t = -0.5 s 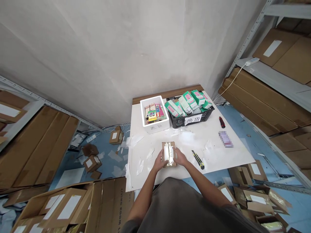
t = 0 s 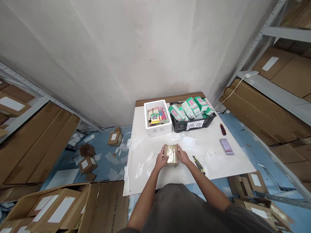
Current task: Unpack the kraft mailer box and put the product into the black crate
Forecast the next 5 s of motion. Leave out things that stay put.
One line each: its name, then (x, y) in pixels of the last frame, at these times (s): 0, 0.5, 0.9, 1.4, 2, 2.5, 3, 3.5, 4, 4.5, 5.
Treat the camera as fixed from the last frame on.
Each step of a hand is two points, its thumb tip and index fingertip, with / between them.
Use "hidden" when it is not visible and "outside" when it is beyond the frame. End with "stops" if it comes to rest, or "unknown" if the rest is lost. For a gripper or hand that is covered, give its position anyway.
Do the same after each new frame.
small kraft mailer box: (171, 155) (171, 154) (170, 159) (170, 159) (170, 157) (172, 155) (170, 155) (171, 155) (171, 156) (170, 156) (166, 161)
yellow and black utility knife: (199, 165) (199, 165) (199, 165) (199, 165) (199, 164) (186, 151) (172, 150) (175, 160) (185, 160) (183, 155) (179, 155)
left hand: (168, 155)/(163, 146) (168, 162)/(165, 152) (167, 159)/(163, 150) (166, 170)/(166, 152) (167, 169)/(165, 150) (172, 167)/(166, 150) (172, 167)/(167, 149) (171, 167)/(167, 150) (172, 166)/(167, 151) (174, 168)/(174, 160) (168, 172)/(172, 161)
right hand: (176, 152)/(177, 145) (177, 163)/(175, 152) (175, 157)/(174, 150) (178, 160)/(177, 151) (198, 167)/(199, 162) (185, 153)/(185, 148) (171, 153)/(169, 148) (175, 167)/(174, 161) (183, 163)/(183, 156) (178, 159)/(183, 150) (177, 157)/(177, 151)

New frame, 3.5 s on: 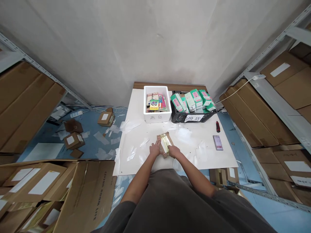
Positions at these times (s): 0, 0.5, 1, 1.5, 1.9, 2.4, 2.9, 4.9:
small kraft mailer box: (166, 144) (166, 145) (165, 145) (160, 149) (161, 148) (161, 149) (161, 149) (159, 151)
yellow and black utility knife: (170, 149) (179, 150) (178, 145) (175, 145) (174, 153) (176, 155) (175, 158) (177, 153)
left hand: (164, 155)/(162, 139) (166, 154)/(162, 140) (167, 157)/(168, 149) (161, 160)/(166, 150) (161, 159)/(164, 149) (162, 160)/(164, 150) (161, 160)/(164, 150) (163, 151)/(163, 142)
right hand: (168, 156)/(168, 150) (177, 153)/(178, 146) (172, 149)/(178, 141) (172, 147)/(173, 141) (174, 154)/(173, 153) (174, 156)/(173, 157) (172, 158)/(172, 158) (179, 153)/(177, 151)

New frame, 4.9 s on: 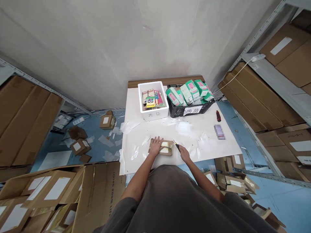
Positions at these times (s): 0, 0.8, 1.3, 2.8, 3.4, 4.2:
yellow and black utility knife: (178, 148) (180, 149) (176, 148) (173, 145) (175, 155) (176, 151)
left hand: (164, 147)/(163, 138) (164, 146)/(163, 139) (164, 147)/(161, 140) (162, 152)/(164, 145) (164, 151)/(165, 145) (163, 144)/(163, 137)
right hand: (180, 147)/(178, 145) (181, 149)/(183, 148) (171, 149)/(174, 148) (174, 147)/(173, 147) (172, 154)/(173, 156) (174, 151)/(174, 149)

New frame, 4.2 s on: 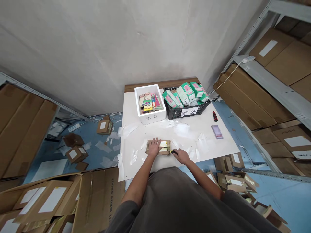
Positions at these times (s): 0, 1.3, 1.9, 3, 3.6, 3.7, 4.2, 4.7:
small kraft mailer box: (159, 147) (161, 148) (163, 146) (162, 141) stops
yellow and black utility knife: (175, 153) (175, 151) (174, 151) (173, 148) (168, 136) (165, 136) (164, 136) (170, 151)
left hand: (162, 147)/(162, 139) (164, 146)/(161, 140) (164, 152)/(157, 144) unknown
right hand: (173, 153)/(173, 151) (171, 151)/(175, 148) (170, 145)/(170, 145) (170, 146)/(167, 143) (168, 140)/(166, 133) (165, 139)/(164, 133) (163, 142)/(162, 134) (166, 155)/(167, 151)

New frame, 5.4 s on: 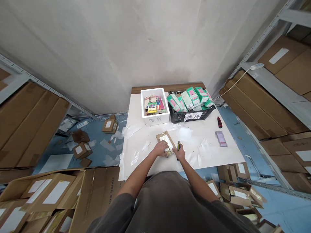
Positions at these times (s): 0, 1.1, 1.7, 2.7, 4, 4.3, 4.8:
small kraft mailer box: (166, 144) (160, 149) (159, 149) (160, 150) (165, 148) (164, 148) (161, 150)
yellow and black utility knife: (178, 148) (174, 152) (176, 157) (174, 157) (176, 137) (174, 152) (175, 143)
left hand: (166, 156)/(169, 149) (163, 160)/(165, 151) (163, 159)/(166, 149) (165, 150)/(162, 142) (162, 154)/(162, 146) (158, 158)/(165, 152) (165, 161)/(165, 152)
right hand: (174, 148)/(180, 144) (175, 153)/(174, 155) (176, 157)/(175, 158) (175, 159)/(172, 154) (170, 139)/(176, 136) (169, 153)/(174, 148) (173, 145)/(173, 144)

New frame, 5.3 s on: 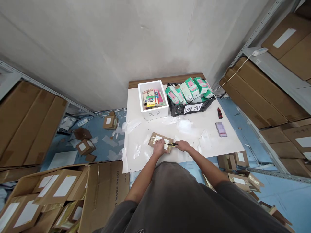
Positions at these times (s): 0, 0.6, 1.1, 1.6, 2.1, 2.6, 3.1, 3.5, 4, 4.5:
small kraft mailer box: (161, 143) (161, 143) (161, 143) (161, 142) (161, 144) (162, 145) (162, 145) (160, 144) (151, 142) (151, 143)
yellow and black utility knife: (173, 144) (176, 150) (175, 153) (179, 149) (175, 148) (183, 145) (186, 149) (187, 145) stops
left hand: (166, 154)/(166, 142) (165, 154)/(166, 146) (166, 153)/(166, 144) (165, 145)/(165, 135) (166, 144)/(164, 137) (164, 142)/(164, 138) (161, 144)/(159, 138) (160, 143)/(157, 138) (143, 145)/(142, 142) (146, 146)/(147, 141)
right hand: (175, 146)/(175, 146) (174, 150)/(176, 152) (173, 153)/(175, 155) (180, 150)/(179, 152) (175, 150)/(174, 146) (184, 148)/(185, 144) (187, 145)/(185, 148) (178, 142)/(180, 140) (155, 135)/(160, 128) (155, 145)/(157, 134)

